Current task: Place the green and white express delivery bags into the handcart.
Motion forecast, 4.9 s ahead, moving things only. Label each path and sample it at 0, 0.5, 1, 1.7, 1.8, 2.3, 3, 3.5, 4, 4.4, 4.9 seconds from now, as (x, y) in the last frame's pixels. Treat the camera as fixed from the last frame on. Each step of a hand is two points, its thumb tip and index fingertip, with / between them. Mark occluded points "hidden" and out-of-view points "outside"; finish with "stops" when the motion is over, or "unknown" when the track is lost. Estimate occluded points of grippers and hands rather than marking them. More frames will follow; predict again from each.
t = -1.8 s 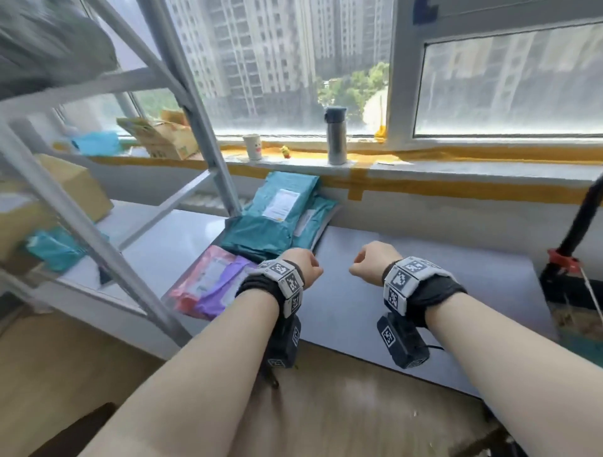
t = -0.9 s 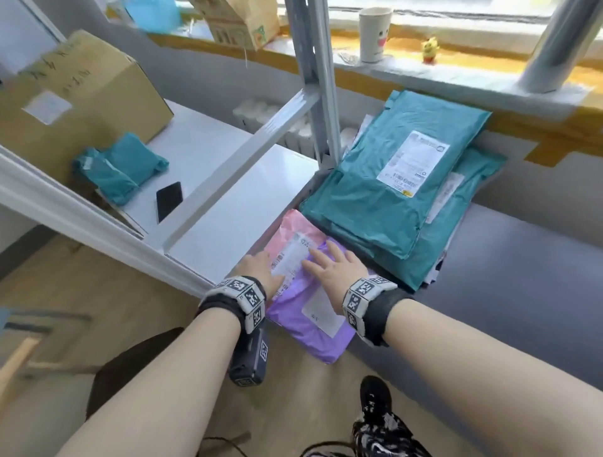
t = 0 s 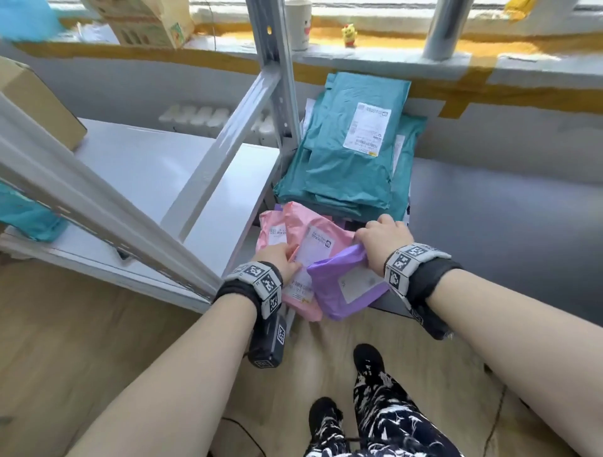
padded purple delivery bag: (349, 281) (483, 291) outside outside outside outside outside outside outside outside outside
padded pink delivery bag: (311, 256) (398, 249) outside outside outside outside outside outside outside outside outside
left hand: (298, 260)/(290, 251) (387, 250)/(376, 239) outside outside outside outside outside outside outside outside outside
right hand: (368, 246)/(355, 237) (527, 279)/(514, 265) outside outside outside outside outside outside outside outside outside

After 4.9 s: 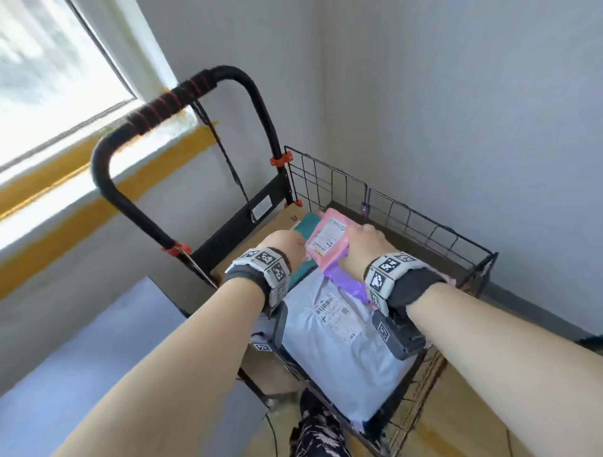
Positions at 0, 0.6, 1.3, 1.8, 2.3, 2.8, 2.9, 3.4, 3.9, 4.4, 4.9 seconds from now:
flat pink delivery bag: outside outside outside outside outside outside outside outside outside (338, 387) (361, 306)
flat purple delivery bag: outside outside outside outside outside outside outside outside outside (222, 360) (291, 255)
left hand: (298, 242)/(299, 245) (146, 427)/(152, 414) unknown
right hand: (342, 254)/(348, 236) (229, 401)/(223, 359) outside outside outside outside outside outside outside (389, 409)/(398, 389) (383, 306)/(393, 304)

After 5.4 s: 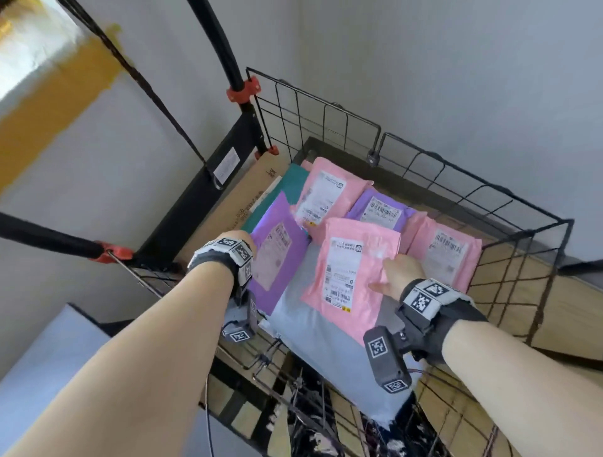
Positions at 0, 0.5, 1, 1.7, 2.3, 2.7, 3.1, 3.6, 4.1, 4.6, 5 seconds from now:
flat pink delivery bag: (351, 275) (297, 271) (267, 252) (262, 245) (265, 243) (258, 261) stops
flat purple delivery bag: (275, 253) (255, 239) (256, 208) (256, 208) (256, 208) hidden hidden hidden hidden hidden hidden
left hand: (245, 249)/(241, 248) (240, 255)/(238, 249) (256, 267)/(257, 265) (264, 259)/(267, 256) (254, 253)/(253, 248) (229, 234)/(227, 238) (145, 429)/(161, 408) unknown
right hand: (368, 253)/(385, 262) (317, 254)/(326, 264) (282, 261)/(291, 262) (292, 261)/(293, 230) (298, 260)/(288, 250) (297, 246)/(283, 242) (258, 364)/(243, 350) unknown

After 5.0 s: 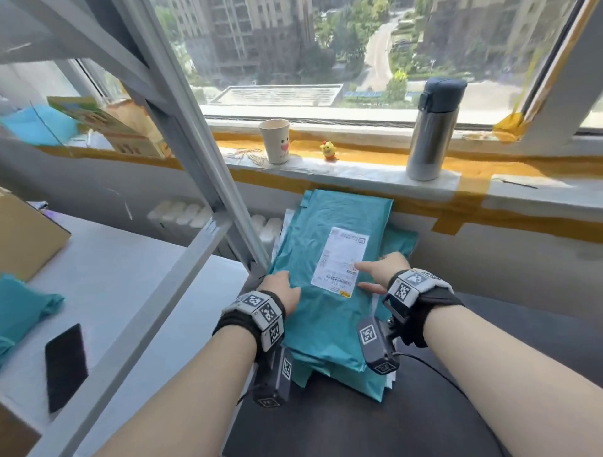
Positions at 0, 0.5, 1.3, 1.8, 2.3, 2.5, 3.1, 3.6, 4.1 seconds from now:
large green delivery bag: (334, 273) (373, 294) (443, 333) outside hidden hidden hidden outside outside
small green delivery bag: hidden (320, 241) (373, 257) outside hidden hidden hidden outside outside
left hand: (295, 286)/(289, 281) (320, 283)/(303, 276) (331, 269)/(345, 262) (553, 321)/(561, 307) unknown
right hand: (352, 268)/(366, 269) (400, 289)/(404, 290) (478, 334)/(489, 333) outside unknown

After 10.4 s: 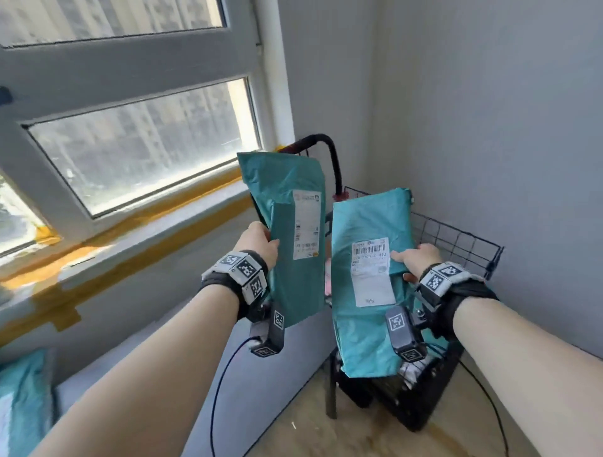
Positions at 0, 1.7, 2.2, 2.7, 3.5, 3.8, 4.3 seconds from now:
long green delivery bag: (374, 281) (409, 292) (408, 293) (407, 290) (412, 273) (412, 273) hidden
wide green delivery bag: (292, 236) (375, 268) (380, 273) (381, 271) (393, 247) (393, 247) hidden
left hand: (276, 237)/(270, 238) (358, 255)/(356, 254) (374, 289)/(382, 267) (377, 286)/(382, 267) (376, 244)/(365, 240) (360, 255)/(352, 260) (194, 362)/(185, 367)
right hand: (389, 252)/(401, 254) (424, 292)/(426, 297) (409, 298)/(407, 275) (409, 291)/(407, 274) (412, 243)/(411, 246) (391, 238)/(398, 243) (241, 304)/(243, 305)

